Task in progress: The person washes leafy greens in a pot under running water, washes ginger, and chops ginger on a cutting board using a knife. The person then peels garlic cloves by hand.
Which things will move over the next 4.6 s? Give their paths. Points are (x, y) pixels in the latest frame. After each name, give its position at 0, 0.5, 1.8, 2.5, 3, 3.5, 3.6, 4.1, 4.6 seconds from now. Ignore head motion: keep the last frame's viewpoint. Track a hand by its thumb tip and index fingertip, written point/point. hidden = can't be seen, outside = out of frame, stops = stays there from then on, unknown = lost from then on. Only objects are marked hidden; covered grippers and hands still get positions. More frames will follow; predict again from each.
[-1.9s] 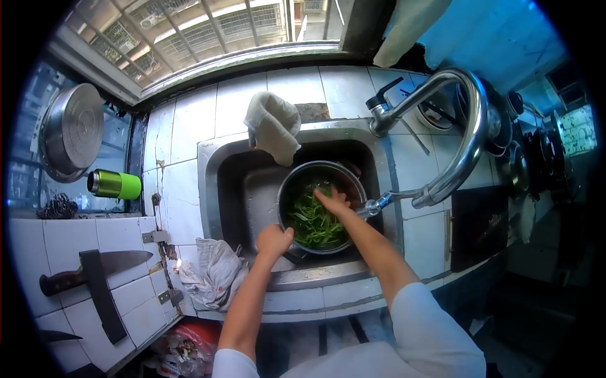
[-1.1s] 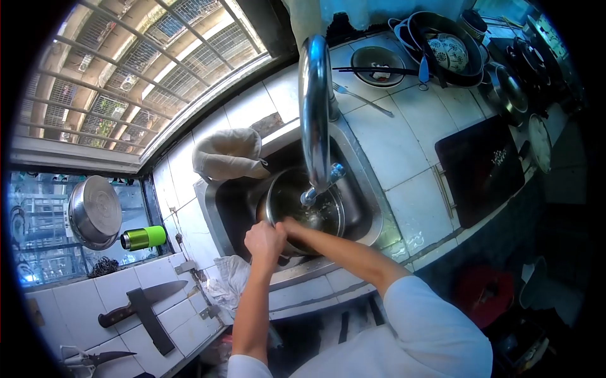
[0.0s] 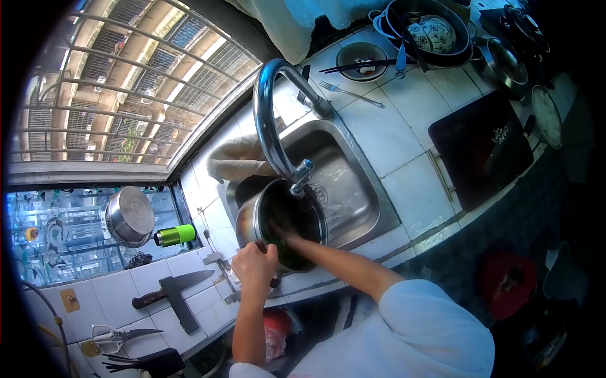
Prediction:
steel pot: (282, 225) (283, 231) (305, 221) (288, 248) (266, 264) (208, 214) (199, 204) (193, 184) (193, 184)
leafy greens: (282, 236) hidden hidden (278, 251) (270, 287) (209, 223) (202, 211) (173, 218) (173, 218)
left hand: (269, 245)/(257, 253) (278, 246)/(264, 256) (315, 231)/(296, 242) (269, 283)/(263, 293) (253, 302)/(262, 304) (206, 248)/(215, 247) (200, 235)/(207, 232) (232, 235)/(229, 225) (258, 280)/(253, 279)
right hand: (269, 222)/(274, 213) (267, 230)/(262, 231) (267, 231)/(253, 241) (270, 247)/(279, 235) (244, 275)/(236, 264) (192, 255)/(200, 249) (200, 259)/(208, 253) (286, 269)/(291, 262) (287, 285)/(288, 273)

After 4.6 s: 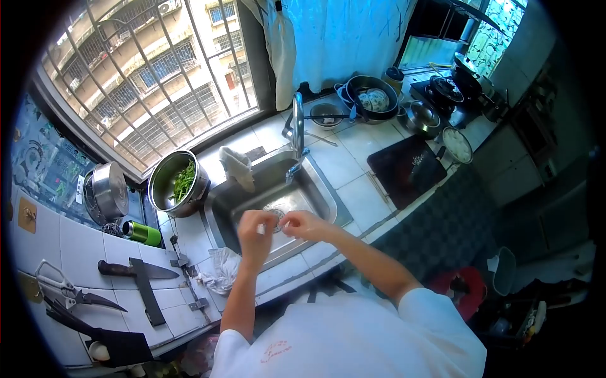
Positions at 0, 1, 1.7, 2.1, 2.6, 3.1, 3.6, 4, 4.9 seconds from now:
ginger in red mesh bag: hidden hidden (525, 340) (525, 340) (525, 338) (527, 338) (533, 340) (542, 332) (543, 313)
left hand: (270, 219)/(270, 214) (401, 264)/(402, 261) (478, 261)/(476, 260) (515, 268)/(513, 267) (515, 282)/(513, 280) (520, 293)/(520, 291) (507, 298)/(506, 297) (515, 307)/(513, 306) (545, 312)/(543, 312)
right hand: (287, 233)/(285, 227) (443, 290)/(442, 286) (477, 333)/(477, 333) (508, 334)/(509, 334) (525, 341)/(528, 340) (529, 342)/(530, 340) (535, 345)/(536, 343) (546, 335)/(546, 334) (545, 317)/(545, 315)

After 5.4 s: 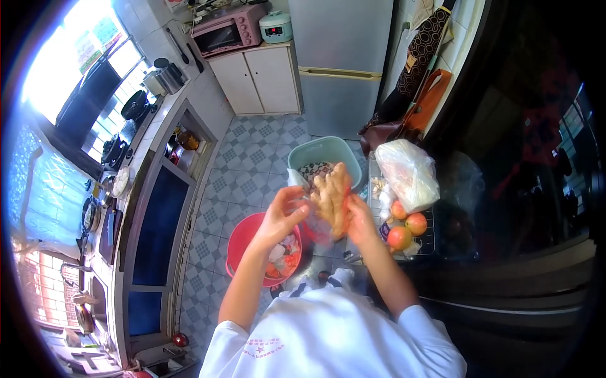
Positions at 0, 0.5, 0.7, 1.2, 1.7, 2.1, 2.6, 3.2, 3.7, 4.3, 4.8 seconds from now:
ginger in red mesh bag: (329, 199) (321, 199) (313, 202) (321, 211) (345, 194) (346, 194) (349, 198) (318, 191) (319, 190) (326, 208) (320, 209)
left hand: (309, 211)/(304, 191) (302, 202)/(299, 201) (283, 186)/(285, 189) (289, 171)/(289, 173) (330, 201)/(327, 193) (338, 235)/(335, 230) (344, 241)/(337, 219) (306, 154)/(309, 163) (307, 165)/(302, 168) (313, 182)/(314, 188) (297, 181)/(307, 187)
right hand: (346, 195)/(339, 191) (316, 211)/(328, 195) (313, 213)/(317, 196) (326, 206)/(305, 203) (363, 185)/(333, 201) (362, 186)/(339, 167) (330, 223)/(338, 175) (347, 187)/(326, 197) (334, 168)/(333, 162) (338, 173)/(338, 180) (339, 189)/(340, 190)

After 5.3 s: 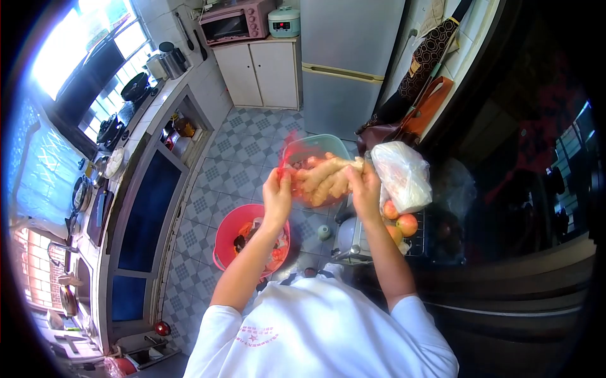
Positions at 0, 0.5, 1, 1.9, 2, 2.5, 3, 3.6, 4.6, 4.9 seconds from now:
ginger in red mesh bag: (320, 180) (321, 192) (321, 220) (336, 218) (339, 220) (352, 223) (382, 231) (391, 222) (377, 217) (380, 215)
broken-off piece of ginger: hidden hidden hidden hidden hidden hidden hidden hidden (422, 187) (284, 208)
left hand: (287, 171)/(295, 173) (315, 182)/(306, 170) (324, 210)/(321, 205) (338, 177)/(338, 179) (343, 180)/(342, 183) (364, 185)/(364, 192) (403, 192)/(399, 196) (387, 201)/(387, 207) (364, 212)/(350, 195) (268, 206)/(289, 206)
right hand: (350, 168)/(347, 164) (334, 182)/(331, 181) (325, 184)/(326, 195) (351, 201)/(354, 198) (357, 201)/(358, 200) (374, 208)/(376, 196) (399, 220)/(403, 207) (408, 216)/(412, 213) (438, 204)/(441, 202) (299, 225)/(302, 217)

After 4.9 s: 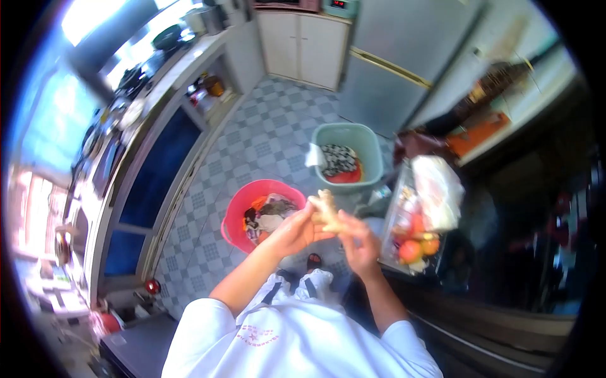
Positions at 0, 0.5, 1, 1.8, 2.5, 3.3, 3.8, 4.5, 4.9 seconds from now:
broken-off piece of ginger: (327, 212) (107, 261) (82, 286) (77, 270) (80, 238) (86, 235) (86, 238) (83, 235) (80, 234)
left hand: (310, 205)/(331, 208) (103, 264)/(107, 250) (80, 288)/(80, 278) (74, 269)/(76, 265) (79, 236)/(81, 237) (83, 235)/(85, 232) (85, 234)/(88, 233) (59, 244)/(60, 243) (62, 245)/(63, 245)
right hand: (341, 234)/(347, 228) (136, 258)/(133, 256) (98, 266)/(97, 266) (66, 229)/(65, 229) (66, 186)/(67, 187) (84, 235)/(87, 232) (80, 235)/(81, 233) stops

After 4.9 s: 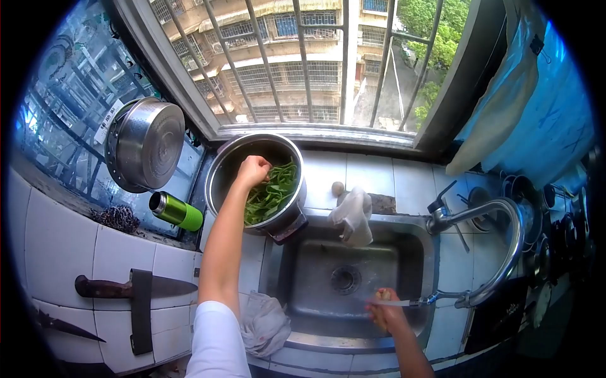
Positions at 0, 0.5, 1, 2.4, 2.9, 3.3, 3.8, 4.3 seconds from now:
broken-off piece of ginger: (380, 311) (378, 312) (375, 312) (375, 308) (372, 296) (376, 301) (380, 300) (386, 298)
left hand: (269, 168)/(270, 168) (263, 165)/(264, 164) (272, 174)/(275, 170) (226, 292)/(227, 289) outside outside (377, 289)/(375, 279) (380, 275)/(386, 272)
right hand: (376, 297)/(380, 292) (370, 301)/(376, 294) (369, 301)/(373, 294) (370, 294)/(375, 286) (375, 276)/(362, 276) (381, 279)/(364, 284) (379, 286)/(374, 276) (386, 277)/(382, 273)

